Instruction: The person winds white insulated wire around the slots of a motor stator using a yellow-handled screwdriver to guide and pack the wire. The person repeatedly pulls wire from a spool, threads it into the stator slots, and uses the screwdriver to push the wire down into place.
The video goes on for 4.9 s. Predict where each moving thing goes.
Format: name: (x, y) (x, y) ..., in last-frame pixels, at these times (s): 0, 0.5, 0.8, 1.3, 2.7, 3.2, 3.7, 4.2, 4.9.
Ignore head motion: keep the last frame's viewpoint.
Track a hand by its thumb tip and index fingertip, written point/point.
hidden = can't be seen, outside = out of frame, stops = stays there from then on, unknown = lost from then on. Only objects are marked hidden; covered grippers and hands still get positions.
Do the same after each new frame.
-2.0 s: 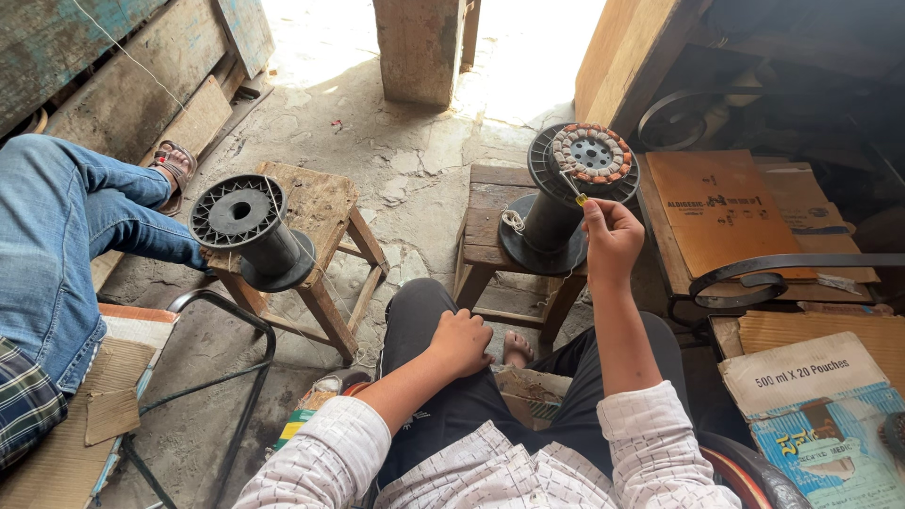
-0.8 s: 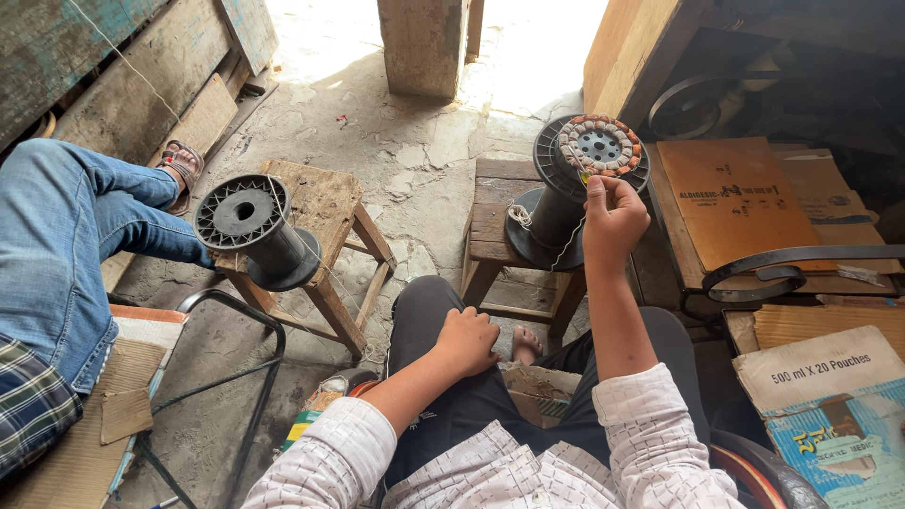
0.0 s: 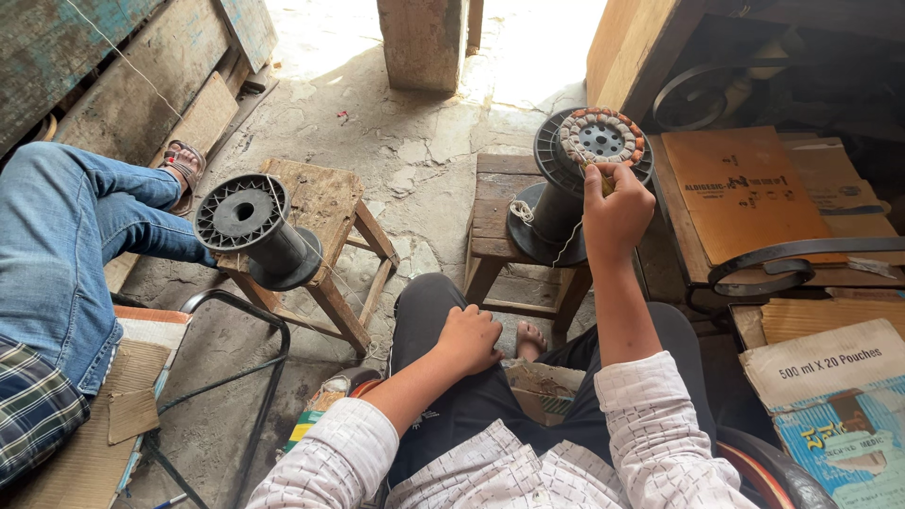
yellow-handled screwdriver: (593, 171) (581, 165) (563, 199) (511, 251) (745, 198) (613, 166) stops
white insulated wire: (570, 240) (573, 229) (551, 224) (541, 206) (559, 207) stops
left hand: (501, 358)/(490, 337) (500, 357)/(490, 337) (500, 359)/(490, 339) (500, 360)/(491, 340) (511, 355)/(500, 334) (511, 353)/(500, 333) (516, 344)/(504, 325) (518, 342)/(506, 322) (521, 324)/(513, 314)
right hand: (591, 165)/(596, 170) (588, 163)/(588, 169) (571, 199)/(571, 200) (521, 256)/(516, 253) (741, 205)/(753, 196) (623, 165)/(625, 163) stops

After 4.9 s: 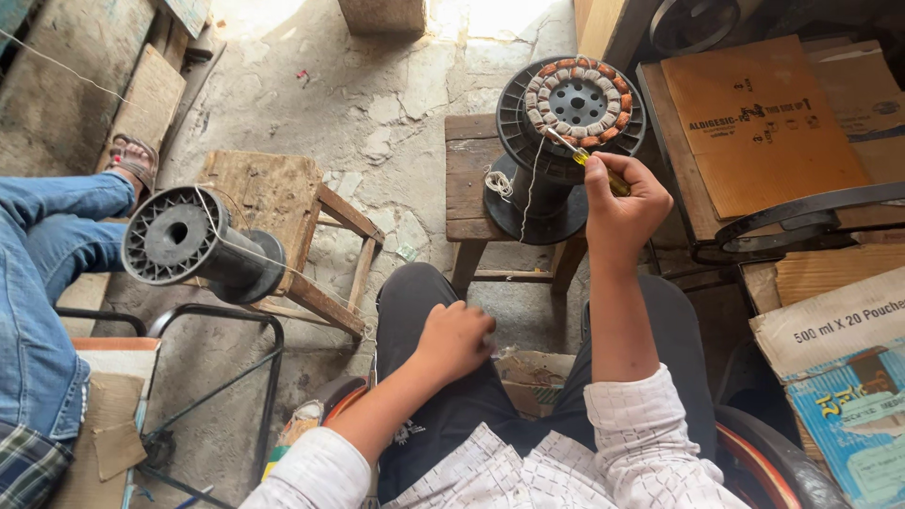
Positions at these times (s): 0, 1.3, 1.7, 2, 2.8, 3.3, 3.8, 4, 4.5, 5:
yellow-handled screwdriver: (583, 157) (579, 153) (585, 158) (581, 155) (461, 496) (662, 430) (767, 166) (629, 174) (603, 168) (595, 161)
white insulated wire: (530, 191) (530, 191) (530, 191) (524, 202) (497, 287) (551, 318) (553, 254) stops
left hand: (494, 340)/(486, 328) (575, 160)/(535, 56) (576, 165)/(536, 56) (580, 166)/(540, 65) (587, 172)/(551, 67) (592, 175)/(557, 68) (595, 177)/(556, 64) (591, 173)/(552, 62) (577, 166)/(548, 64) (573, 165)/(544, 68)
right hand: (594, 156)/(597, 154) (591, 152)/(590, 154) (601, 155)/(597, 160) (600, 154)/(593, 163) (511, 474)/(503, 465) (679, 455)/(664, 433) (780, 174)/(782, 176) (641, 176)/(646, 171) (610, 168)/(615, 167) (599, 165)/(605, 166)

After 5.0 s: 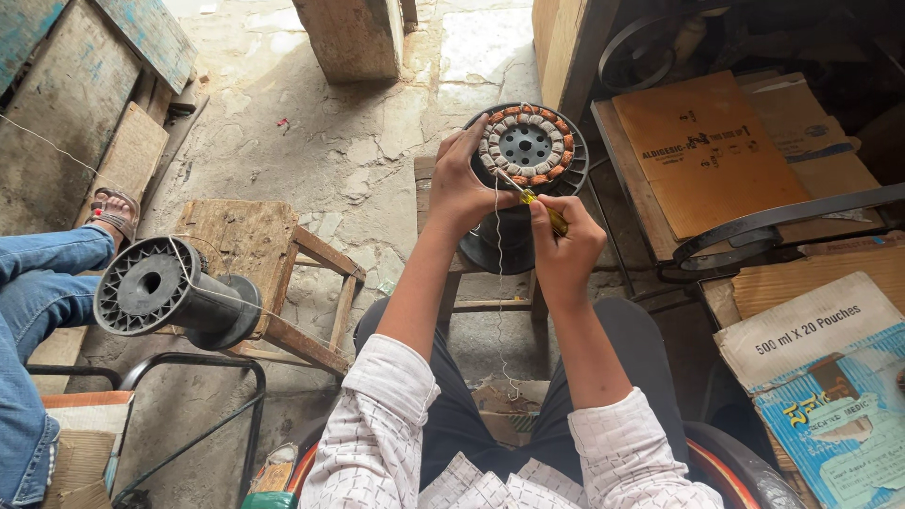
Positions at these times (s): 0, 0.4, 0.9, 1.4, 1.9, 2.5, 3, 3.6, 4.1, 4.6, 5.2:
yellow-handled screwdriver: (530, 198) (531, 199) (528, 193) (521, 196) (458, 248) (501, 223) (537, 203) (522, 200) (520, 196) (520, 195) (427, 268)
white insulated wire: (501, 283) (501, 283) (501, 283) (486, 285) (477, 210) (460, 309) (519, 236) (518, 234) (518, 240) (519, 239) (460, 223)
right hand: (534, 201)/(540, 202) (540, 201)/(542, 205) (536, 193)/(540, 199) (530, 195)/(533, 207) (466, 253)/(475, 261) outside (549, 202)/(554, 205) (531, 198)/(536, 204) (528, 197)/(533, 202) (529, 197)/(531, 206) (444, 270)/(446, 280)

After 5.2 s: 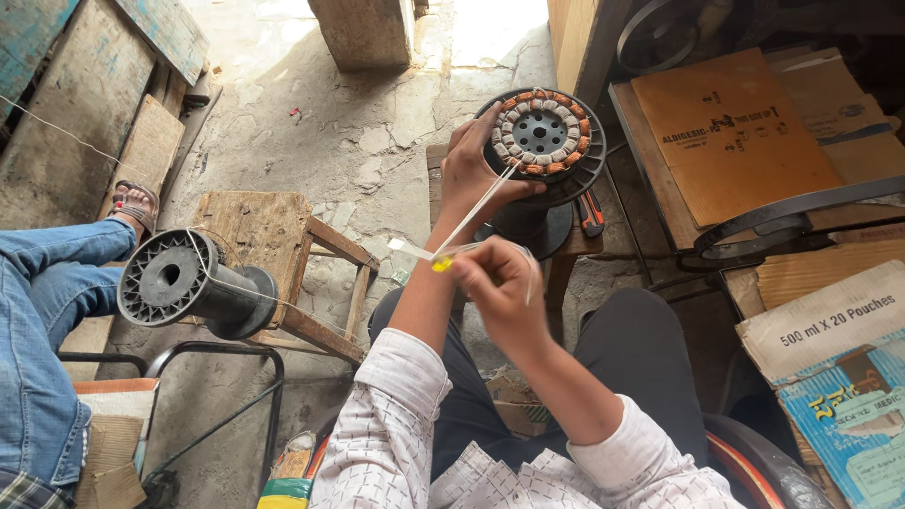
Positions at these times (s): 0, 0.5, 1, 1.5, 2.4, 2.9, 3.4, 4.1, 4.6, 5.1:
yellow-handled screwdriver: (441, 262) (517, 311) (605, 369) (656, 223) (549, 205) (548, 203) (550, 195) (540, 186) (534, 185) (533, 187)
white insulated wire: (474, 215) (465, 283) (532, 303) (488, 299) stops
left hand: (542, 194)/(497, 104) (539, 196)/(496, 107) (541, 196)/(492, 106) (540, 196)/(493, 100) (467, 418)/(469, 376) (457, 403)/(450, 364) stops
right hand: (458, 263)/(461, 274) (429, 496)/(453, 486) (600, 377)/(612, 361) (662, 227)/(682, 205) (554, 210)/(563, 195) (554, 205)/(558, 200) (554, 201)/(559, 193) (544, 197)/(553, 184) (535, 194)/(545, 180) (534, 197)/(546, 187)

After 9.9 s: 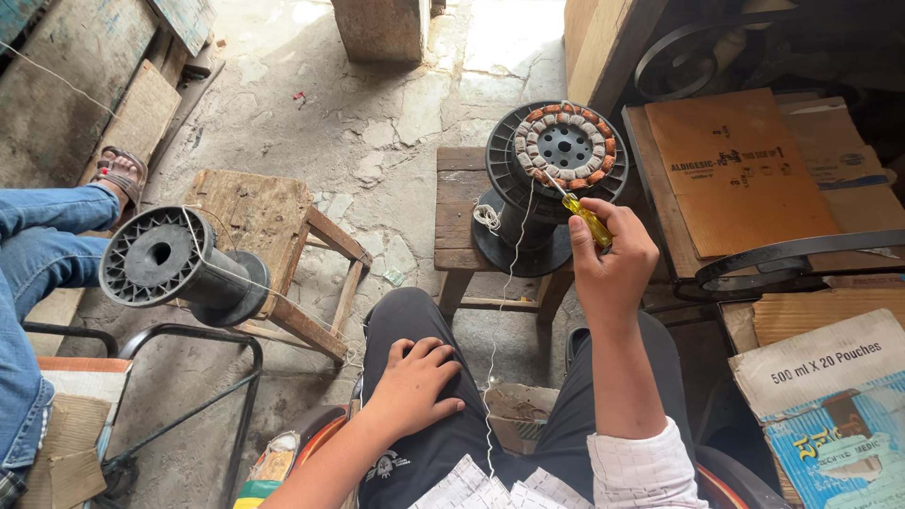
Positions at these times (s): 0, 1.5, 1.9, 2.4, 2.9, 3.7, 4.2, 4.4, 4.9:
yellow-handled screwdriver: (571, 202) (571, 201) (560, 204) (561, 198) (559, 197) (563, 189) (561, 190) (558, 190) (543, 195)
right hand: (574, 215)/(583, 204) (577, 214)/(580, 204) (571, 221)/(565, 202) (569, 219)/(563, 202) (562, 203)/(566, 200) (566, 197)/(572, 191) (564, 194)/(571, 193) (558, 194)/(568, 195) (546, 201)/(555, 198)

